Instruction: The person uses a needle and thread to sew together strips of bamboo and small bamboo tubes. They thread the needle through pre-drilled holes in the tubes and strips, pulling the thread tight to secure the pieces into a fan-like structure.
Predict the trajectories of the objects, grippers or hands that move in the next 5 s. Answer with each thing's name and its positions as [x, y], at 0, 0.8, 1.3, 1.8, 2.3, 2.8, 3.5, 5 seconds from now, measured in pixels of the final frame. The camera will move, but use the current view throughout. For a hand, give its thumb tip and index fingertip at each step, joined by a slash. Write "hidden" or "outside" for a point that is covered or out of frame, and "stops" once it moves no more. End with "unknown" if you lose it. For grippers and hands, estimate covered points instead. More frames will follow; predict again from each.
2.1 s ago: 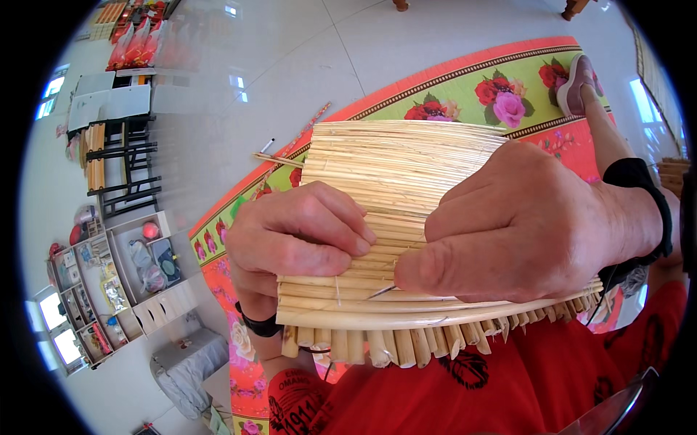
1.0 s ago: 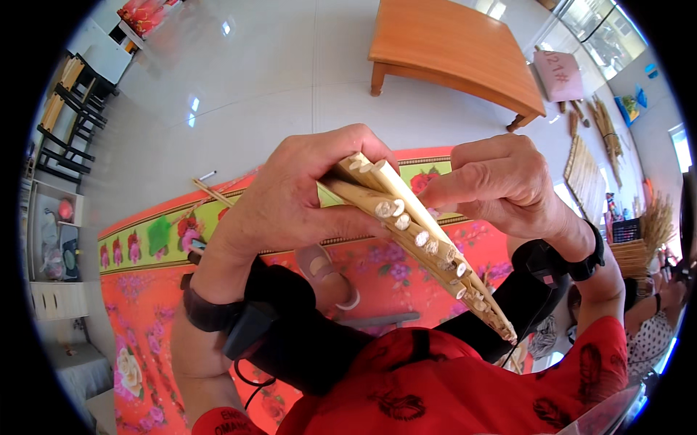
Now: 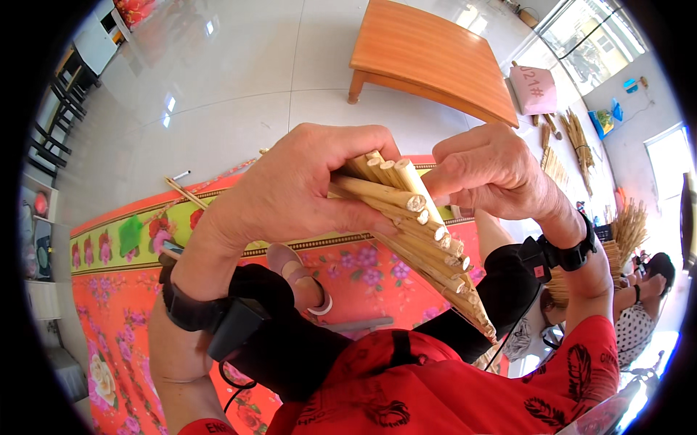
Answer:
woven bamboo stick panel: [419, 234] [436, 226] [430, 220] [420, 221] [420, 226] [419, 229] [419, 230] [470, 216]
left hand: [388, 233]/[386, 184] [425, 220]/[461, 144] [420, 215]/[448, 137] [411, 223]/[445, 132] [416, 221]/[452, 134] [417, 227]/[453, 139] [417, 214]/[429, 148] [420, 239]/[413, 212]
right hand: [437, 211]/[420, 200] [480, 217]/[482, 209] [485, 207]/[464, 193] [481, 202]/[456, 187] [476, 199]/[463, 185] [469, 211]/[467, 193] [447, 263]/[454, 104] [486, 283]/[480, 266]

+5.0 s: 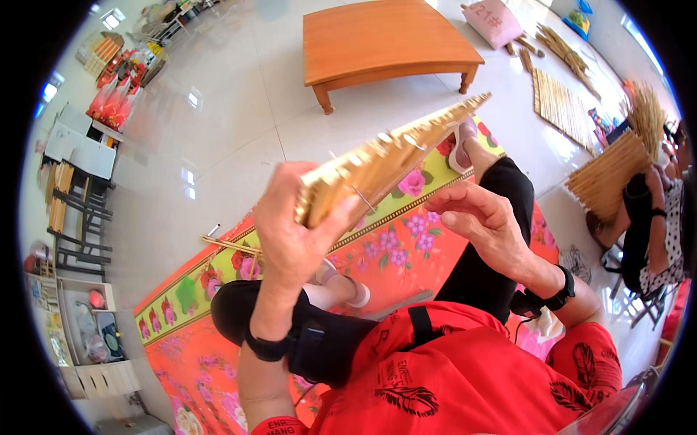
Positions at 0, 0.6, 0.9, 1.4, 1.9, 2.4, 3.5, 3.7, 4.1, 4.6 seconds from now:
woven bamboo stick panel: [383, 163] [443, 222] [435, 217] [430, 207] [433, 201] [428, 202] [420, 198] [419, 195] [419, 177] [355, 134]
metal sewing needle: [365, 202] hidden hidden hidden hidden [492, 243] hidden hidden hidden hidden
white thread: hidden [442, 250] [449, 249] [425, 248] [509, 248] [480, 258] hidden hidden hidden [392, 199]
left hand: [346, 201]/[324, 182] [425, 278]/[437, 273] [435, 275]/[444, 275] [416, 258]/[430, 250] [414, 253]/[427, 242] [418, 260]/[428, 250] [427, 259]/[433, 253] [427, 256]/[431, 249] [411, 235]/[413, 213] [312, 150]/[298, 145]
right hand: [442, 218]/[432, 204] [471, 298]/[461, 277] [470, 288]/[457, 271] [471, 293]/[471, 292] [541, 230]/[527, 236] [506, 230]/[507, 228] [492, 232]/[493, 252] [486, 233]/[488, 251] [485, 214]/[481, 234] [484, 230]/[479, 239]

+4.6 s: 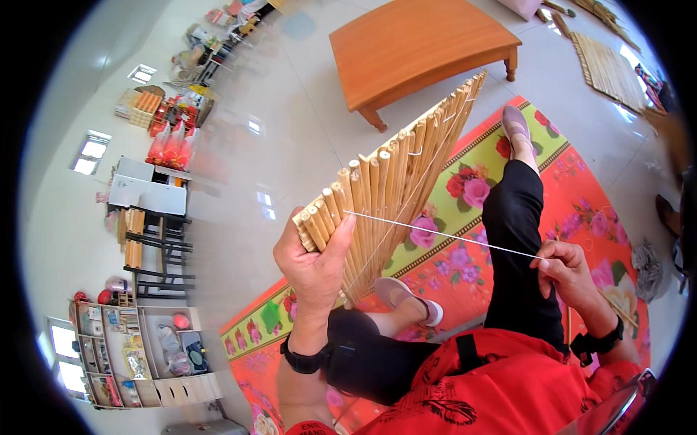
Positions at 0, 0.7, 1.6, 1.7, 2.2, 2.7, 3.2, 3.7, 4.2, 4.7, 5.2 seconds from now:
woven bamboo stick panel: [387, 190] [376, 187] [355, 233] [353, 232] [353, 229] [353, 207] [371, 199] [394, 209] [413, 280] stops
metal sewing needle: hidden [549, 221] hidden hidden hidden hidden hidden hidden [419, 256] [422, 315] [421, 316]
white thread: [444, 235] [440, 228] [351, 221] [347, 218] [355, 227] [340, 218] [348, 246] [373, 256] [447, 289] [463, 306] [469, 305]
left hand: [345, 217]/[333, 214] [332, 215]/[319, 209] [337, 227]/[323, 223] [336, 228]/[321, 226] [338, 229]/[321, 221] [338, 225]/[311, 213] [338, 238]/[315, 223] [355, 261]/[327, 241] [399, 325]/[394, 321] [402, 333]/[398, 330] [406, 333]/[401, 329]
right hand: [541, 260]/[536, 269] [561, 211]/[565, 214] [351, 213]/[365, 195] [350, 212]/[363, 194] [347, 202]/[360, 193] [367, 210]/[377, 192] [378, 241]/[375, 227] [414, 251]/[407, 235] [430, 258]/[427, 253] [432, 311]/[429, 306] [439, 308]/[429, 305]

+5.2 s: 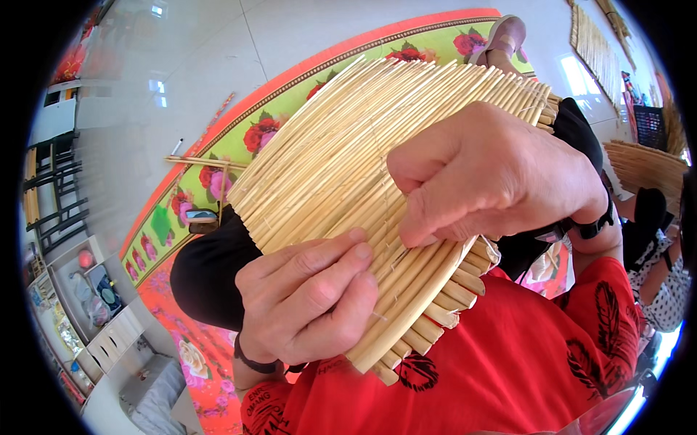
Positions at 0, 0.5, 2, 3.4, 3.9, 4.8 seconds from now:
woven bamboo stick panel: [370, 185] [365, 182] [339, 178] [351, 178] [377, 178] [368, 169]
metal sewing needle: [401, 256] [402, 254] [376, 265] [383, 242] [416, 255] [412, 279]
white thread: [492, 250] [482, 235] hidden hidden hidden hidden
left hand: [363, 275]/[362, 276] [367, 273]/[362, 272] [348, 267]/[335, 246] [355, 265]/[339, 246] [364, 265]/[372, 249] [369, 272]/[366, 245]
right hand: [430, 242]/[420, 240] [428, 239]/[418, 238] [418, 238]/[423, 219] [427, 204]/[425, 191] [456, 230]/[451, 216] [426, 273]/[419, 256]

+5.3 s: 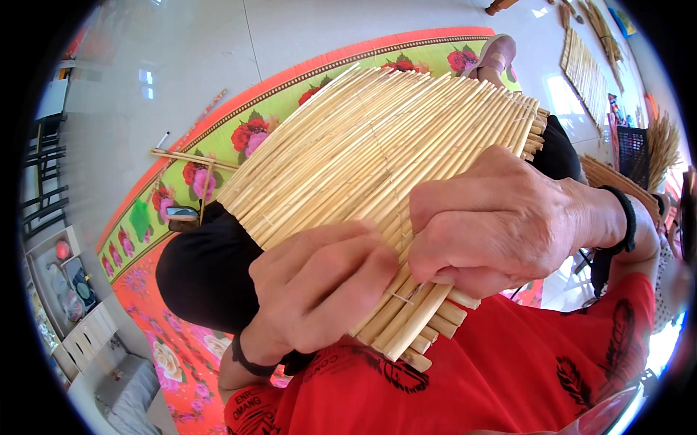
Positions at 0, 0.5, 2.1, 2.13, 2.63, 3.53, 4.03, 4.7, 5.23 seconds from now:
woven bamboo stick panel: [376, 185] [369, 180] [395, 95] [394, 87] [379, 51] [392, 57] [405, 74] [408, 67] [377, 54]
metal sewing needle: [415, 291] [413, 276] hidden hidden hidden hidden hidden hidden hidden
white thread: hidden [423, 277] [301, 177] [300, 163] [275, 153] [296, 227] [339, 214] [314, 178] [338, 167]
left hand: [376, 272]/[381, 254] [383, 270]/[386, 268] [293, 153]/[275, 133] [288, 148]/[269, 128] [258, 107]/[227, 83] [291, 115]/[260, 80] [307, 133]/[285, 116] [334, 117]/[167, 45] [279, 96]/[164, 53]
right hand: [431, 260]/[426, 260] [430, 265]/[423, 257] [435, 202]/[432, 154] [418, 200]/[413, 144] [299, 213]/[285, 143] [363, 302]/[338, 303] [376, 350]/[367, 345] [348, 318]/[323, 310] [427, 281]/[430, 262]

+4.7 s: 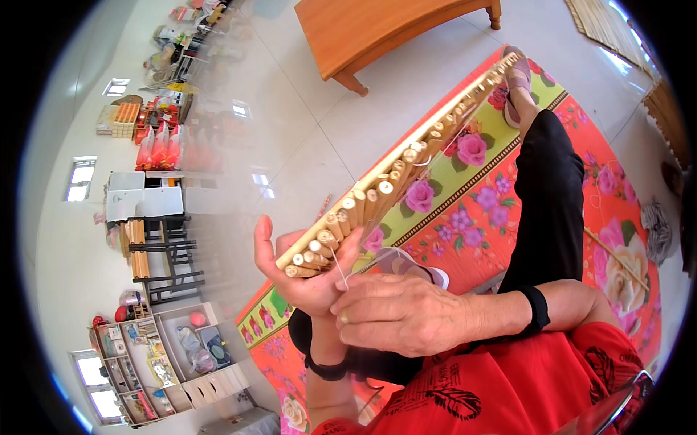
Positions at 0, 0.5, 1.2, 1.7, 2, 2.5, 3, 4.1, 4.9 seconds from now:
woven bamboo stick panel: [390, 179] [376, 175] [358, 215] [351, 218] [351, 202] [372, 185] [381, 185] [386, 171] [374, 185]
white thread: [340, 270] [333, 267] [340, 249] [336, 243] [338, 247] [353, 242] [348, 241] [407, 211] [408, 210]
left hand: [357, 230]/[260, 222] [328, 225]/[261, 218] [327, 225]/[259, 211] [321, 226]/[257, 213] [312, 229]/[255, 217] [324, 222]/[263, 207] [333, 216]/[268, 201] [314, 220]/[259, 207] [319, 222]/[262, 207]
right hand: [368, 341]/[347, 332] [413, 320]/[402, 307] [349, 208]/[335, 168] [340, 200]/[339, 177] [373, 221]/[362, 182] [413, 295]/[411, 291] [383, 276]/[372, 256] [531, 201]/[523, 195] [513, 203]/[520, 208]

